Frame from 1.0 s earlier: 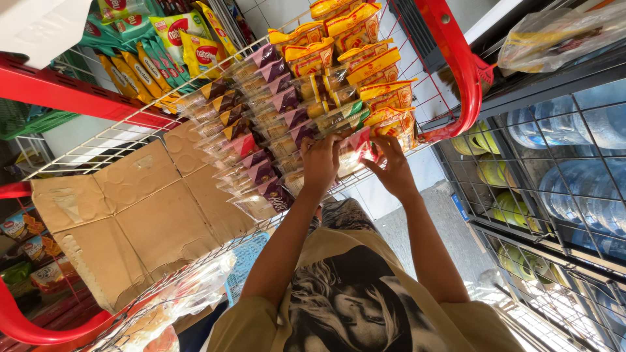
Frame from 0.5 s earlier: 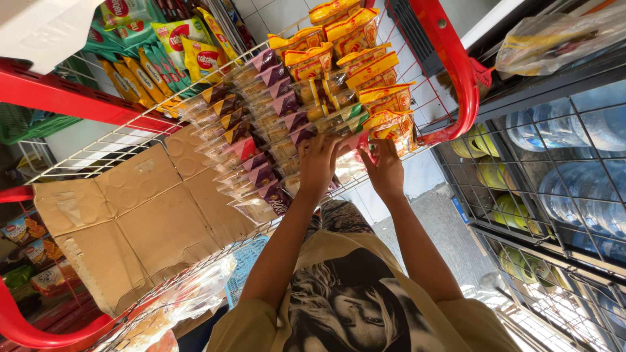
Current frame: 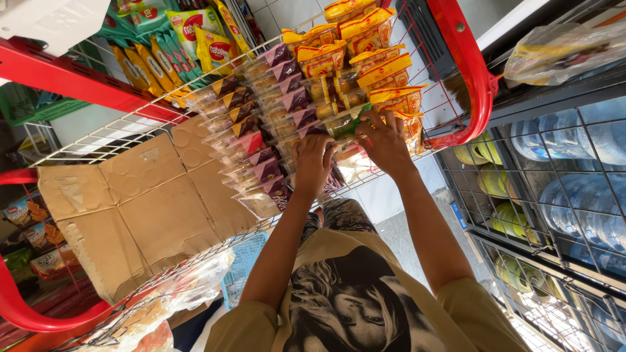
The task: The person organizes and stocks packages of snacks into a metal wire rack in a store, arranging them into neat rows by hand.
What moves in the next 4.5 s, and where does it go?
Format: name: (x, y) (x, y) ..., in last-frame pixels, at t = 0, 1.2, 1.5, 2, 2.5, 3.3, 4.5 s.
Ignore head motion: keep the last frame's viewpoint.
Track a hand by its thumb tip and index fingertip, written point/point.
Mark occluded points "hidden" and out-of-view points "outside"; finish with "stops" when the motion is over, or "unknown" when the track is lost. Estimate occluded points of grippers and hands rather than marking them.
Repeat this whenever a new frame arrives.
left hand: (335, 148)/(331, 142) (321, 161)/(311, 139) (326, 162)/(309, 141) (262, 196)/(240, 180) (262, 192)/(234, 180) (276, 199)/(250, 186) (279, 219)/(237, 208)
right hand: (356, 141)/(358, 133) (345, 151)/(346, 124) (335, 158)/(337, 131) (296, 188)/(292, 160) (286, 203)/(282, 178) (291, 202)/(293, 173) (295, 225)/(288, 206)

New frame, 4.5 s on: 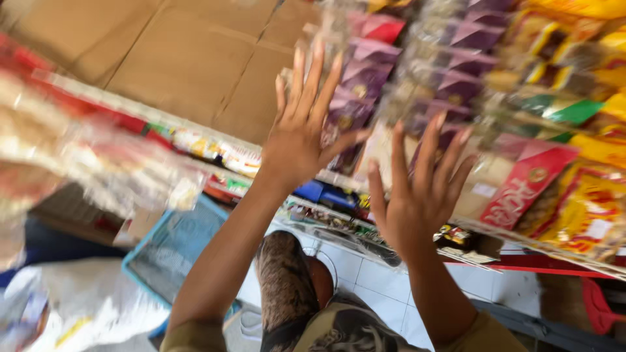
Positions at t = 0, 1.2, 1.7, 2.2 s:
left hand: (361, 139)/(331, 67) (309, 213)/(291, 193) (323, 235)/(304, 219) (344, 241)/(329, 216)
right hand: (373, 167)/(394, 131) (331, 241)/(339, 210) (410, 276)/(422, 265) (367, 223)/(374, 206)

